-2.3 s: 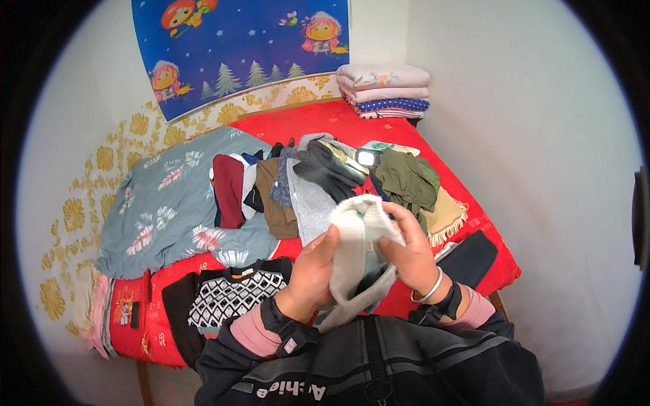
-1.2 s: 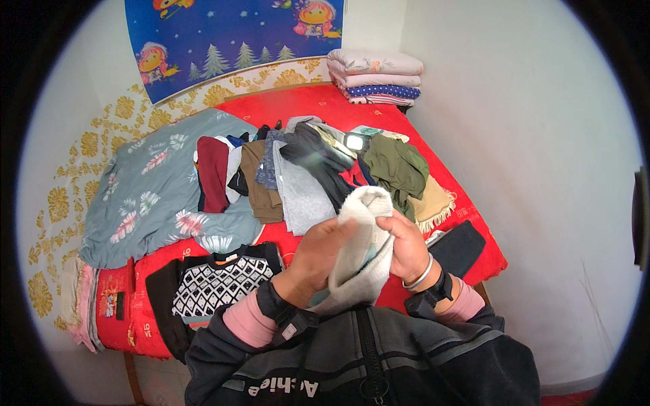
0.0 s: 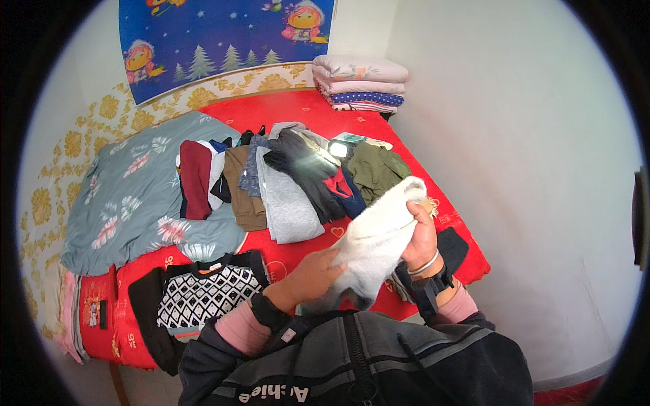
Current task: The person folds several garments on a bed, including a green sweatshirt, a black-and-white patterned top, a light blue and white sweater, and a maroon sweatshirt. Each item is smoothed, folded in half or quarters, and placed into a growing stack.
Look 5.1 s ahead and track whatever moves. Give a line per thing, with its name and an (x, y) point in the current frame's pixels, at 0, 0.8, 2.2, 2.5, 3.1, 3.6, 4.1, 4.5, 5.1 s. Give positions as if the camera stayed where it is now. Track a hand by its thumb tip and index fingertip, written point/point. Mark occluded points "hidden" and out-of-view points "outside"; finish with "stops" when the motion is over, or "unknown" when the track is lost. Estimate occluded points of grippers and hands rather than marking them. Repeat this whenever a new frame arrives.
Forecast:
white and light blue argyle sweater: (370, 247) (349, 231) (335, 278) (336, 276) (339, 279) (338, 272) stops
left hand: (347, 270)/(348, 255) (308, 179)/(311, 181) (271, 295)/(272, 296) (298, 332)/(309, 330) (318, 339)/(330, 337) (315, 276)/(319, 285) (315, 263)/(318, 263) (325, 250)/(323, 249) (327, 256)/(328, 239)
right hand: (409, 202)/(388, 192) (431, 237)/(426, 224) (356, 339)/(354, 332) (401, 326)/(397, 327) (415, 335)/(416, 331) (342, 323)/(347, 314) (362, 307)/(366, 306) (366, 308)/(370, 307) (334, 314)/(341, 300)

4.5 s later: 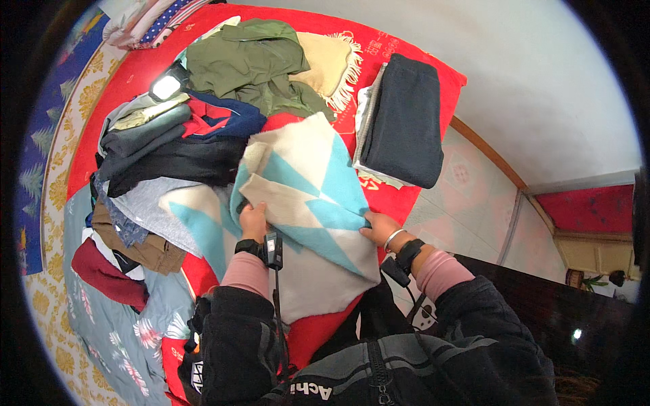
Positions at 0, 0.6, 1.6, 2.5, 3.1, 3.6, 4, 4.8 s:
white and light blue argyle sweater: (303, 213) (298, 212) (284, 220) (303, 218) (298, 221) (299, 219) (291, 221) (315, 228)
left hand: (260, 201)/(259, 200) (269, 203)/(254, 184) (195, 249)/(198, 247) (284, 252)/(288, 241) (228, 246)/(237, 233) (251, 256)/(244, 254) (244, 257)/(238, 257) (288, 300)/(278, 294)
right hand: (362, 228)/(365, 219) (334, 262)/(328, 239) (347, 269)/(344, 257) (377, 227)/(367, 233) (359, 258)/(369, 245) (363, 189)/(365, 182) (328, 151)/(331, 138) (402, 253)/(408, 240)

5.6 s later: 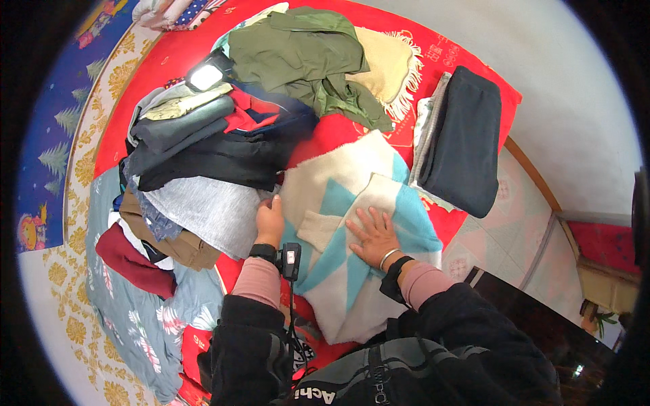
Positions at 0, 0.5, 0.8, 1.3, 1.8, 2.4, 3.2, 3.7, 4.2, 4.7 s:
white and light blue argyle sweater: (350, 233) (349, 233) (351, 235) (357, 237) (365, 249) (364, 261) (352, 236) (345, 242) stops
left hand: (280, 197)/(272, 199) (297, 217)/(292, 196) (302, 237)/(297, 216) (324, 307)/(319, 296) (328, 325)/(316, 307) (291, 300)/(310, 298) (290, 246)/(285, 249) (289, 256)/(267, 248) (347, 280)/(341, 256) (297, 262)/(269, 258)
right hand: (353, 245)/(349, 221) (353, 247)/(348, 222) (355, 243)/(353, 217) (432, 268)/(432, 260) (450, 273)/(448, 259) (463, 233)/(448, 238) (415, 192)/(422, 190) (410, 209)/(420, 194) (362, 282)/(353, 258) (412, 234)/(424, 211)

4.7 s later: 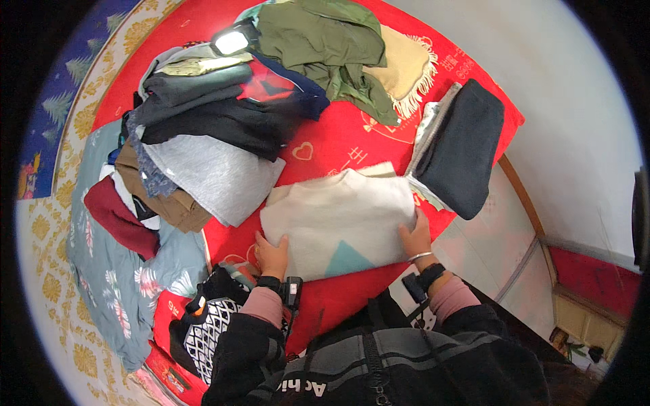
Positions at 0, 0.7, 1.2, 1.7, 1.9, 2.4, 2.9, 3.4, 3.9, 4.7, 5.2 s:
white and light blue argyle sweater: (338, 223) (196, 387) (187, 405) outside outside (180, 372) (177, 393) (185, 384) outside stops
maroon sweatshirt with navy collar: (119, 217) (119, 217) (119, 217) (119, 217) (119, 217) (119, 217) (119, 217) (119, 217) (119, 217) (114, 247) (284, 345)
left hand: (284, 237)/(257, 230) (204, 298)/(194, 277) (186, 363)/(188, 358) (200, 361)/(177, 356) (208, 348)/(191, 341) (223, 345)/(206, 337) (215, 343)/(198, 334) (236, 341)/(220, 330) (179, 281)/(166, 272) (129, 277)/(116, 269) (226, 399)/(222, 399)
right hand: (399, 227)/(414, 207) (363, 219)/(348, 200) (233, 289)/(232, 278) (246, 318)/(228, 301) (245, 342)/(223, 327) (262, 338)/(240, 323) (240, 314)/(225, 293) (253, 314)/(239, 292) (267, 350)/(233, 343) (256, 348)/(231, 334) (291, 285)/(265, 252)

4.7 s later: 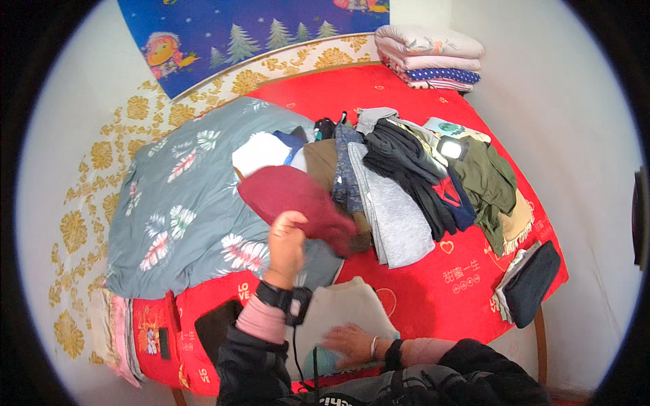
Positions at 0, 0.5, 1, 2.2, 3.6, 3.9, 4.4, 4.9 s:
maroon sweatshirt with navy collar: (297, 203) (490, 322) (530, 326) (544, 344) (542, 336) (535, 380) (552, 351) (564, 310)
left hand: (301, 236)/(302, 221) (424, 363)/(429, 358) (488, 349)/(489, 314) (550, 349)/(549, 324) (529, 372)/(560, 329) (536, 387)/(565, 342) (525, 375)/(545, 310) (524, 288)/(531, 272)
right hand: (339, 367)/(322, 345) (487, 296)/(469, 279) (564, 294)/(557, 279) (562, 349)/(585, 315) (587, 316)/(591, 302) (579, 349)/(621, 301) (617, 302)/(614, 292) unknown

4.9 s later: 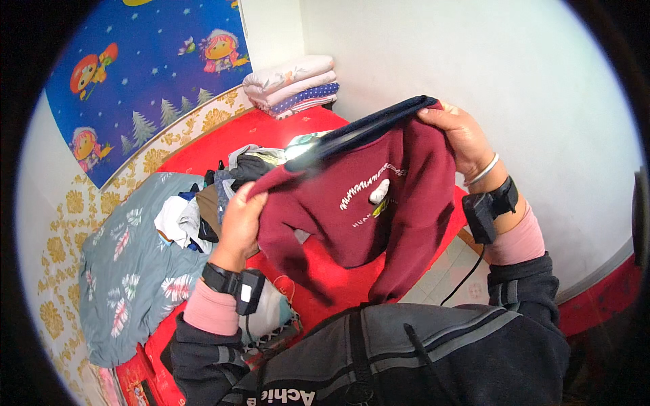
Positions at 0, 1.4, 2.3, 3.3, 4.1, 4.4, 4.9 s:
maroon sweatshirt with navy collar: (361, 198) (354, 181) (331, 168) (358, 193) (349, 216) (365, 230) (351, 250)
left hand: (266, 193)/(273, 183) (256, 141)/(258, 135) (206, 110)/(193, 119) (264, 212)/(277, 198) (329, 169)/(345, 159) (353, 179)/(369, 170) (338, 224)/(350, 214)
right hand: (420, 112)/(405, 108) (445, 104)/(430, 102) (462, 85)/(454, 85) (468, 82)/(469, 99) (433, 156)/(420, 154) (386, 205)/(388, 200) (378, 242)/(373, 235)

